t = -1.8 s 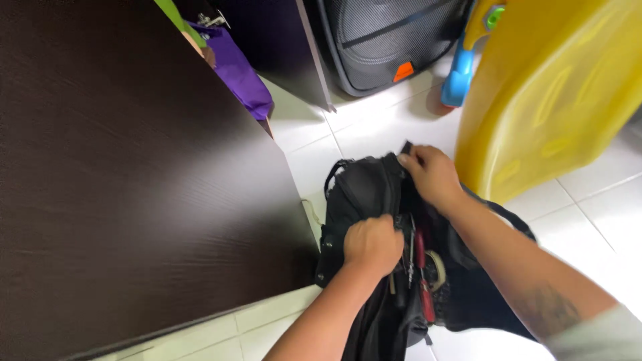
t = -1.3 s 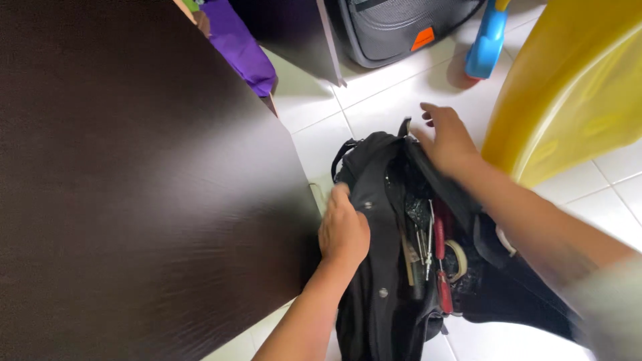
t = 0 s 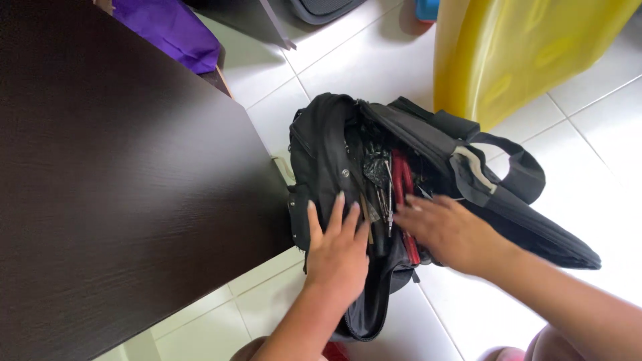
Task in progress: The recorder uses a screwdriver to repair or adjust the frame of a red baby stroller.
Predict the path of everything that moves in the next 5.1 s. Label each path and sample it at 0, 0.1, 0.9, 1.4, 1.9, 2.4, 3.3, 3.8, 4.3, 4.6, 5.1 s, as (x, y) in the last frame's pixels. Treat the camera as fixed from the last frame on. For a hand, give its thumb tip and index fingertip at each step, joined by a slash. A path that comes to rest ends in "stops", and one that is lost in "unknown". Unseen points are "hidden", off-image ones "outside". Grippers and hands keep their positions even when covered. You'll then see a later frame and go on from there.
red-handled pliers: (401, 175) (401, 175) (401, 175) (402, 160) (412, 164) hidden hidden hidden (429, 176) stops
roll of masking tape: (411, 216) (411, 216) (411, 216) (421, 213) (441, 213) (431, 221) (446, 210) (445, 212) (462, 204) stops
slim silver metal tool: (389, 201) (389, 201) (389, 201) (389, 201) (389, 201) (389, 201) (442, 221) (431, 224) (384, 225) stops
left hand: (363, 253)/(361, 220) (357, 262)/(347, 235) (318, 231)/(329, 213) (318, 231)/(330, 206) (317, 229)/(328, 207) (320, 228)/(329, 207) (314, 231)/(324, 204) stops
right hand: (426, 244)/(396, 214) (418, 214)/(396, 186) (422, 176)/(417, 168) (426, 194)/(397, 175) (448, 192)/(415, 171) (402, 192)/(369, 179) (443, 193)/(429, 181) (441, 194)/(427, 180) (415, 232)/(415, 232) (418, 247)/(402, 228) (438, 263)/(418, 230)

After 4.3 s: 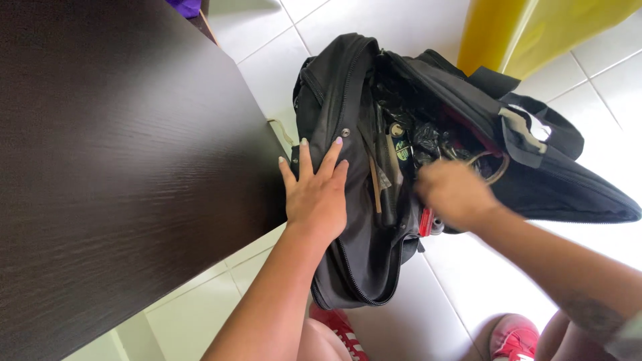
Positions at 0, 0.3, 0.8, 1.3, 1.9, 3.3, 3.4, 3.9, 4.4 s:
stubby yellow screwdriver: hidden hidden hidden (445, 165) (539, 198) hidden hidden hidden hidden
left hand: (329, 198)/(341, 163) (331, 199)/(341, 165) (328, 196)/(340, 162) (392, 190)/(385, 150) (560, 174)/(546, 126) unknown
right hand: (434, 199)/(433, 199) (431, 217)/(414, 197) (455, 233)/(432, 198) (466, 171)/(452, 148) (571, 216)/(512, 186) unknown

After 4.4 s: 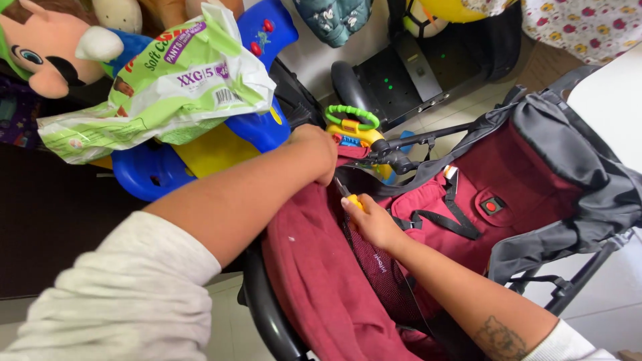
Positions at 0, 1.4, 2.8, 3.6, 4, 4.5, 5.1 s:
stubby yellow screwdriver: (350, 200) (351, 181) (343, 169) (351, 179) stops
red baby stroller: (421, 231) (399, 226) stops
left hand: (318, 184)/(310, 165) (327, 170)/(319, 155) (327, 161)/(321, 148) (327, 166)/(320, 151) stops
right hand: (346, 202)/(355, 214) (352, 185)/(356, 191) (347, 177)/(356, 176) (359, 165)/(339, 180) (348, 173)/(343, 182) (341, 177)/(356, 171) (342, 186)/(356, 176)

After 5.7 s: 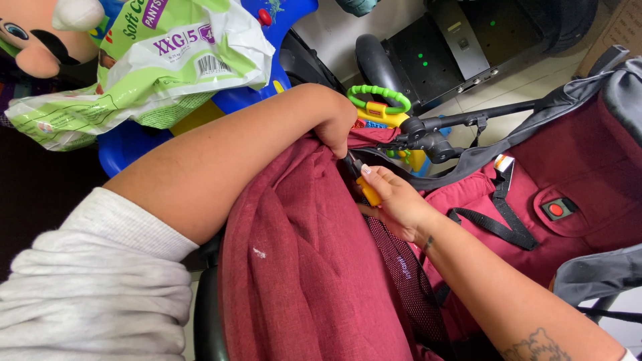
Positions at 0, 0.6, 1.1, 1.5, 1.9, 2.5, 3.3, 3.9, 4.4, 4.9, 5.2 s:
stubby yellow screwdriver: (365, 185) (361, 172) (367, 181) (366, 183) (364, 183) (365, 181) (364, 177) (364, 182) (363, 182) (361, 184) (365, 179)
right hand: (367, 171)/(363, 176) (357, 181)/(376, 167) (376, 180)/(374, 167) (375, 180)/(367, 186) (366, 185)/(364, 190) (362, 186)/(366, 187) (366, 189)/(375, 167) (353, 180)/(362, 181) (375, 172)/(352, 170) (355, 177)/(361, 161) (355, 185)/(368, 166)

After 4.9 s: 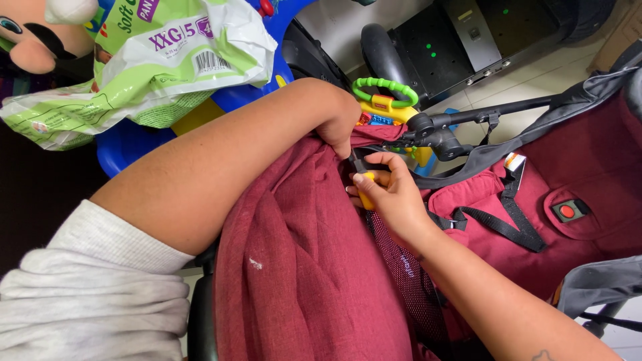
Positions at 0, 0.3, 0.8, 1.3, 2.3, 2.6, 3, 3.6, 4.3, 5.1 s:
stubby yellow screwdriver: (365, 183) (369, 177) (378, 179) (375, 183) (365, 185) (364, 178) (371, 179) (364, 183) (371, 180) (371, 181)
right hand: (359, 175)/(365, 158) (359, 184)/(373, 164) (368, 176)/(367, 170) (385, 182)/(358, 176) (363, 186)/(355, 181) (362, 188)/(375, 164) (357, 194)/(385, 158) (371, 171)/(357, 186) (380, 160)/(356, 190) (384, 167)/(366, 181)

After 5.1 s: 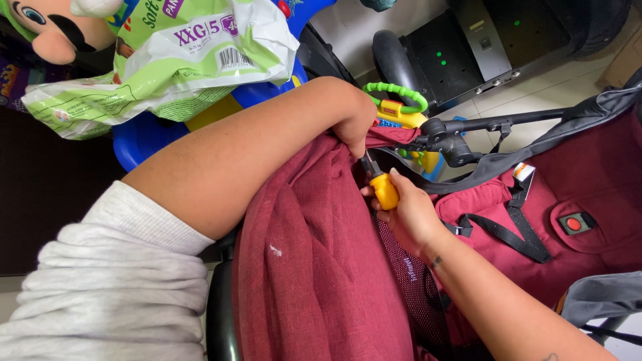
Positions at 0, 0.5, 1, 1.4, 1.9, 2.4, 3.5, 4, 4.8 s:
stubby yellow screwdriver: (380, 183) (382, 185) (381, 183) (386, 193) (380, 182) (392, 175) (379, 189) stops
right hand: (394, 170)/(375, 183) (377, 177)/(374, 169) (388, 168)/(369, 162) (370, 193)/(377, 166) (369, 153)/(372, 155) (371, 165)/(376, 159) (383, 189)/(370, 169) (388, 184)/(371, 173) (385, 182)/(369, 175)

